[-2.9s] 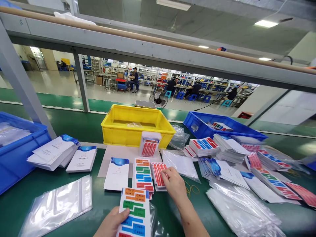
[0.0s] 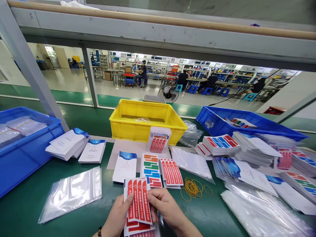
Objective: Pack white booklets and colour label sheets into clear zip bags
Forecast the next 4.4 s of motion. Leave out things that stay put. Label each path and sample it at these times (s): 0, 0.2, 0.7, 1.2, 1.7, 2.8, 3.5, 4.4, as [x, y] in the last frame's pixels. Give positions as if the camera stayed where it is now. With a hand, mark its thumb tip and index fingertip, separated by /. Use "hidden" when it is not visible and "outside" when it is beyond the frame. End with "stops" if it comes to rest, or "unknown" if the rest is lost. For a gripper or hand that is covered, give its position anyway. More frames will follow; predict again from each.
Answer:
multicolour label sheet: [138, 226] [138, 227] [138, 226] [138, 226] [138, 228] [135, 234] hidden hidden
red label sheet: [139, 200] [139, 199] [140, 200] [140, 199] [141, 201] [151, 170] hidden [152, 181]
red label sheet: hidden hidden [129, 190] [129, 188] [130, 188] [137, 206] [153, 175] [136, 235]
clear zip bag: hidden hidden hidden hidden hidden [157, 218] [140, 207] [136, 228]
left hand: [136, 193]/[142, 198] [135, 192]/[142, 198] [135, 193]/[142, 198] [135, 192]/[141, 195] [136, 193]/[140, 195] [136, 196]/[140, 203] [140, 213]/[141, 222] [136, 198]/[136, 205]
right hand: [146, 194]/[147, 208] [146, 195]/[147, 209] [145, 196]/[146, 207] [145, 195]/[146, 182] [143, 200]/[143, 194] [157, 166]/[158, 160] [165, 171]/[165, 168] [142, 211]/[140, 212]

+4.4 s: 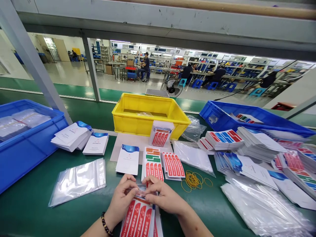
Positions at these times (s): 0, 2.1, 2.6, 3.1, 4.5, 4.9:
red label sheet: [154, 172] [154, 176] [157, 167] [153, 162] [148, 163] [148, 163]
clear zip bag: [79, 181] [79, 181] [79, 181] [79, 181] [113, 208] [122, 214]
multicolour label sheet: [153, 155] [153, 155] [148, 152] [140, 157] [156, 156] [156, 156]
right hand: [144, 199]/[143, 200] [158, 174]/[162, 165] [164, 165]/[162, 160] [161, 158]/[157, 154] [126, 203]/[124, 200] [136, 187]/[135, 196]

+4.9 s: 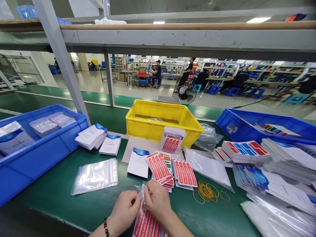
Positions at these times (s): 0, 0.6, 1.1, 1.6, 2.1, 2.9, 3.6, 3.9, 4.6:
red label sheet: [159, 167] [159, 167] [159, 167] [155, 166] [160, 165] [170, 170] [161, 177] [162, 178] [152, 209]
clear zip bag: [133, 211] [124, 214] [125, 215] hidden hidden [155, 194] [154, 198] [155, 199] [152, 206]
white booklet with blue top: [139, 162] [139, 162] [137, 161] [130, 192] [134, 194] [179, 182] [169, 187] [170, 190] hidden
multicolour label sheet: [167, 161] [167, 161] [167, 161] hidden hidden hidden [165, 161] [166, 163] [156, 192]
left hand: [140, 195]/[133, 206] [123, 201]/[122, 206] [129, 191]/[127, 203] [130, 188]/[133, 187] [132, 188]/[136, 188] [155, 193]/[156, 192] [152, 186]/[152, 192] [153, 189]/[153, 194] [153, 182]/[152, 178]
right hand: [147, 188]/[146, 196] [140, 214]/[141, 218] [138, 176]/[135, 177] [156, 166]/[158, 159] [165, 158]/[167, 167] [183, 168]/[181, 166] [171, 170]/[170, 171] [170, 171]/[171, 172] [159, 188]/[157, 184]

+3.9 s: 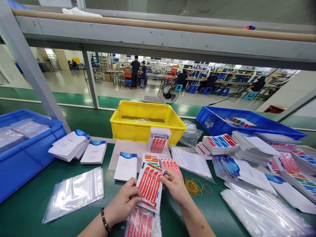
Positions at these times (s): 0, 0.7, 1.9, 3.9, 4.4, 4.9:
red label sheet: [150, 184] [140, 221] [131, 230] hidden hidden [141, 220]
clear zip bag: [145, 208] [141, 216] [138, 219] hidden hidden [142, 217]
multicolour label sheet: [154, 166] [145, 199] hidden hidden hidden hidden
clear zip bag: [75, 194] [75, 194] [75, 194] hidden hidden [122, 221]
left hand: [141, 197]/[142, 203] [141, 190]/[140, 186] [112, 181]/[115, 183] unknown
right hand: [158, 175]/[158, 176] [148, 194]/[145, 191] outside/[123, 209] unknown

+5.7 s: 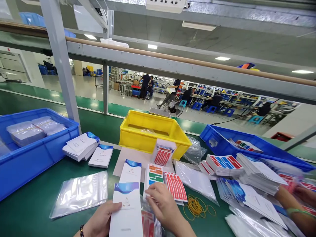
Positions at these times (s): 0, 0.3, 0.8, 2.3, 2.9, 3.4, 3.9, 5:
white booklet with blue top: [126, 209] [146, 216] [138, 214] [130, 214] hidden hidden hidden hidden
multicolour label sheet: [156, 175] [155, 183] [147, 194] [140, 214] [144, 232] stops
red label sheet: [176, 186] [176, 186] [176, 186] [148, 194] [145, 210] stops
left hand: [125, 202]/[130, 206] [143, 224]/[150, 224] [140, 184]/[150, 192] [139, 182]/[149, 192] [150, 206]/[152, 204] [151, 208]/[154, 208] [153, 209]/[152, 213] [153, 209]/[153, 211]
right hand: [149, 200]/[145, 197] [157, 198]/[153, 185] [154, 207]/[147, 202] [154, 207]/[147, 201] [156, 194]/[154, 196] [154, 192]/[157, 198] [152, 192]/[154, 198] [155, 191]/[158, 191]

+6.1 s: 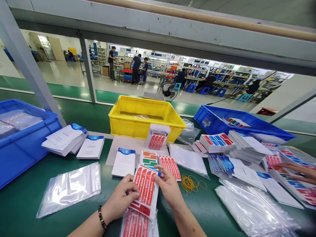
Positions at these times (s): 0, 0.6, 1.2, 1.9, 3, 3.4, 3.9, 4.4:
clear zip bag: [139, 212] [132, 214] [131, 214] [131, 218] [137, 216] [137, 219] [138, 209] [142, 220]
multicolour label sheet: [140, 208] hidden hidden hidden [139, 196] [138, 201] hidden hidden
red label sheet: [144, 186] [131, 217] [130, 218] [128, 223] [137, 220] [136, 223] hidden hidden
left hand: [140, 193]/[140, 198] [137, 186]/[137, 191] [137, 186]/[137, 191] [138, 187]/[138, 193] [137, 184]/[133, 190] [139, 190]/[136, 196] [150, 232]/[153, 211] outside/[159, 203]
right hand: [153, 174]/[154, 169] [142, 198]/[141, 199] [141, 202]/[136, 200] [140, 218]/[133, 214] [144, 187]/[146, 193] [141, 191]/[141, 196] [147, 183]/[144, 180] [151, 179]/[148, 183]

